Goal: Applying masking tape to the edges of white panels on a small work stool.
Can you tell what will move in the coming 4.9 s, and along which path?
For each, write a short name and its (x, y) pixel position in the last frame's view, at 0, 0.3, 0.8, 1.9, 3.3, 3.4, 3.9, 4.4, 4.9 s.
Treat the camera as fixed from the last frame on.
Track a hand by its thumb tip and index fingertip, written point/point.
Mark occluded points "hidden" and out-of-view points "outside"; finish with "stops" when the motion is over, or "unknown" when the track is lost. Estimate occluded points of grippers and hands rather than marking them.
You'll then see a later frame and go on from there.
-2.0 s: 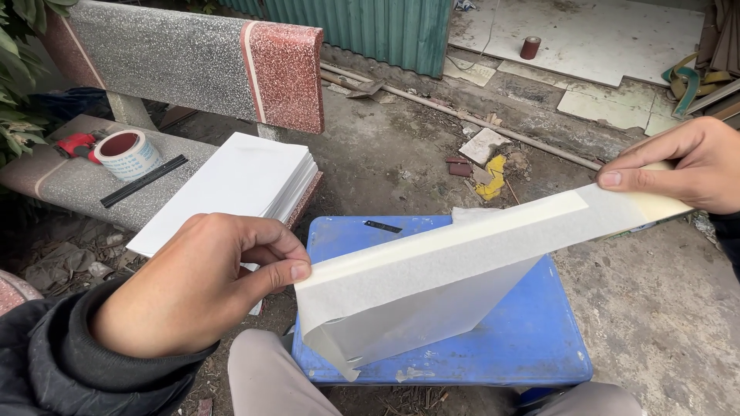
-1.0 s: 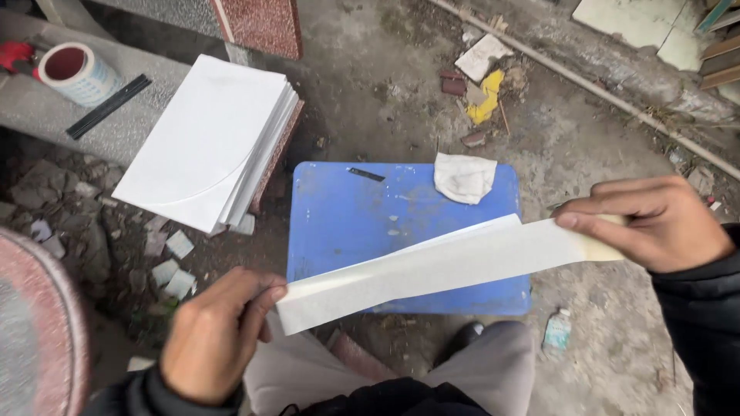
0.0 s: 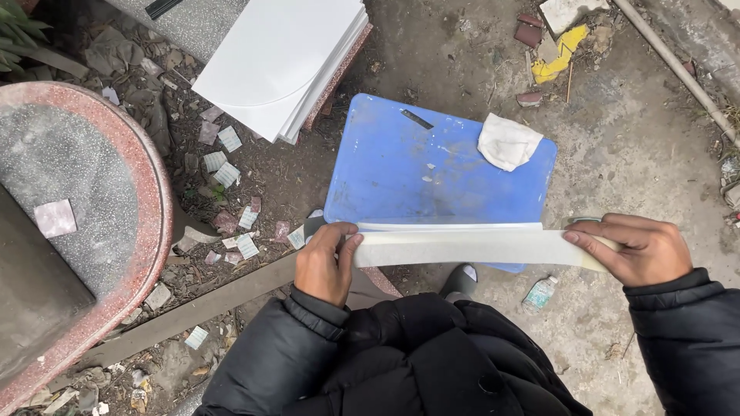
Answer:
white panel: (446, 226) (446, 227) (445, 226) (448, 216) (451, 218) (452, 218) (453, 214) stops
roll of cream masking tape: (594, 240) (606, 249) (625, 262) (592, 235) (591, 233) (592, 233) (589, 228) stops
right hand: (573, 237)/(571, 228) (588, 251)/(582, 237) (610, 281)/(602, 259) (576, 232)/(569, 225) (576, 231)/(570, 222) (575, 232)/(568, 224) (574, 227)/(566, 221) stops

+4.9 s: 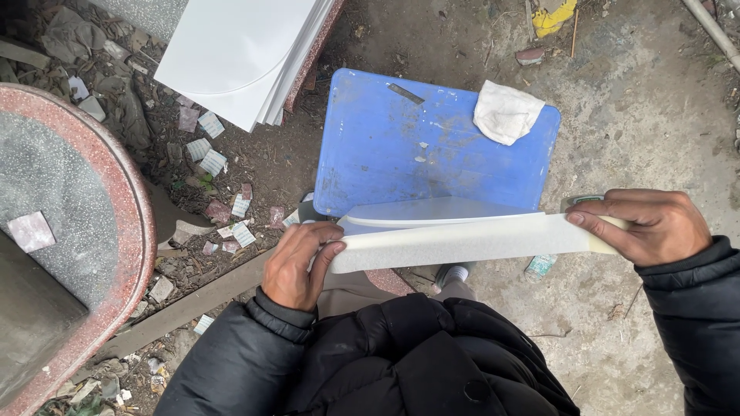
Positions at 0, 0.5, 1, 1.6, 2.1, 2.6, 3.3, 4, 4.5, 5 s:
roll of cream masking tape: (597, 221) (599, 218) (599, 221) (599, 223) (598, 222) (598, 221) (597, 218) (598, 219) (600, 220) (632, 221)
left hand: (339, 243)/(341, 234) (338, 241)/(350, 227) (341, 240)/(353, 229) (344, 236)/(353, 225) (341, 235)/(360, 224) (340, 231)/(364, 222) (341, 229)/(367, 220) (327, 227)/(372, 218) (349, 233)/(360, 220) (358, 227)/(365, 219)
right hand: (579, 219)/(571, 211) (581, 218)/(576, 205) (582, 219)/(575, 209) (582, 219)/(575, 212) (580, 220)/(574, 213) (581, 218)/(576, 211) (579, 216)/(572, 206) (581, 216)/(573, 207) (582, 217)/(576, 205) (610, 230)/(603, 211)

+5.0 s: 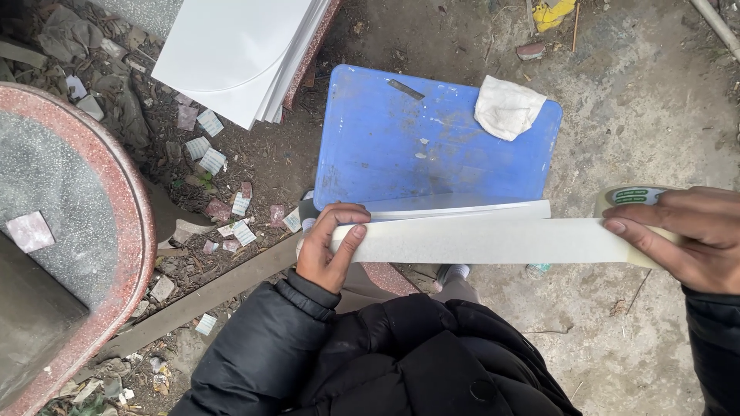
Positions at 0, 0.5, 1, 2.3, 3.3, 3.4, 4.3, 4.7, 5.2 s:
roll of cream masking tape: (638, 220) (624, 219) (608, 220) (603, 218) (601, 211) (601, 211) (603, 206) stops
left hand: (360, 227)/(367, 219) (347, 224)/(361, 221) (357, 224)/(357, 226) (378, 224)/(378, 213) (397, 217)/(392, 207) (396, 217)/(391, 207) (398, 217)/(392, 208) (402, 220)/(391, 204) (405, 217)/(405, 203)
right hand: (616, 229)/(608, 209) (601, 220)/(597, 208) (589, 216)/(585, 204) (583, 216)/(579, 205) (582, 207)/(578, 199) (581, 207)/(578, 199) (582, 203)/(578, 191) stops

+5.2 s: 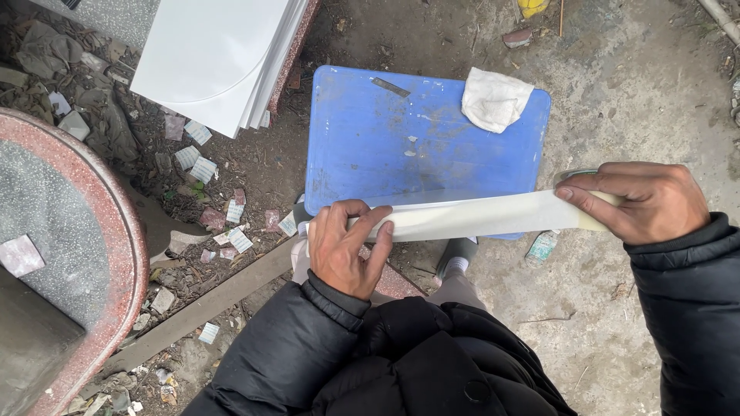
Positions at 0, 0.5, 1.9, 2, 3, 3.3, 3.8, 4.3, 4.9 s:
left hand: (388, 225)/(388, 210) (403, 221)/(407, 203) (410, 215)/(405, 199) (410, 216)/(406, 200) stops
right hand: (566, 195)/(560, 184) (577, 203)/(573, 192) (567, 192)/(562, 183) (566, 192)/(561, 183) (569, 190)/(564, 180) (569, 192)/(564, 182) (569, 189)/(565, 181) (569, 187)/(563, 179) (560, 184)/(555, 176)

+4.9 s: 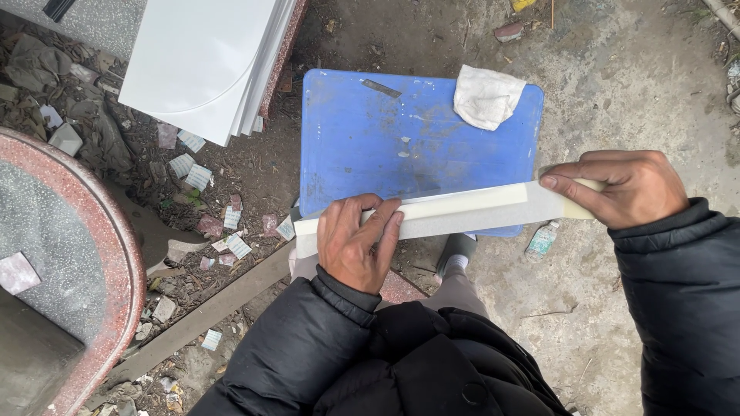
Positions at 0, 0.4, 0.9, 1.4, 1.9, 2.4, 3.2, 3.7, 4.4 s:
roll of cream masking tape: (573, 192) (547, 193) (543, 193) (544, 197) (541, 205) (540, 205) (547, 203) (552, 209) (543, 204)
left hand: (396, 215)/(398, 200) (398, 209)/(397, 200) (452, 190)/(446, 183) (493, 189)/(471, 182) (380, 222)/(368, 207) (323, 225)/(317, 199) (527, 196)/(527, 176) (531, 191)/(517, 189) (496, 187)/(513, 167)
right hand: (550, 182)/(545, 173) (528, 182)/(523, 174) (522, 179)/(515, 174) (519, 179)/(515, 178) (520, 189)/(516, 187) (524, 190)/(518, 185) (521, 186)/(520, 184) (538, 196)/(527, 178) (518, 232)/(543, 169)

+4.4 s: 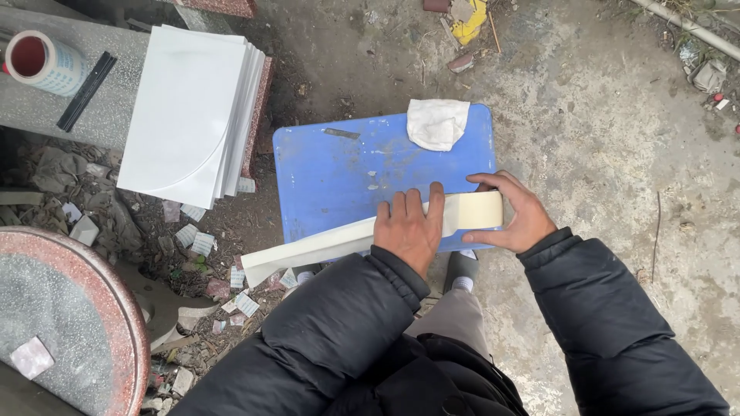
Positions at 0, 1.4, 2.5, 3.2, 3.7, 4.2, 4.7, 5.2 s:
white panel: (353, 233) (423, 216) (376, 212) (363, 223) (359, 223) (363, 218) (364, 219) (373, 216)
roll of cream masking tape: (476, 210) (500, 213) (327, 255) (307, 262) (297, 267) (287, 264) (342, 250) (495, 211)
left hand: (427, 203)/(434, 182) (420, 231)/(410, 222) (311, 254)/(301, 244) (280, 278)/(256, 245) (271, 254)/(277, 245) (273, 247)/(275, 239) (270, 254)/(274, 247) (263, 254)/(270, 248)
right hand: (461, 240)/(469, 179) (511, 199)/(509, 196) (330, 247)/(326, 229) (323, 264)/(312, 242) (303, 283)/(300, 258) (273, 282)/(284, 275) (318, 248)/(345, 245) (478, 221)/(503, 202)

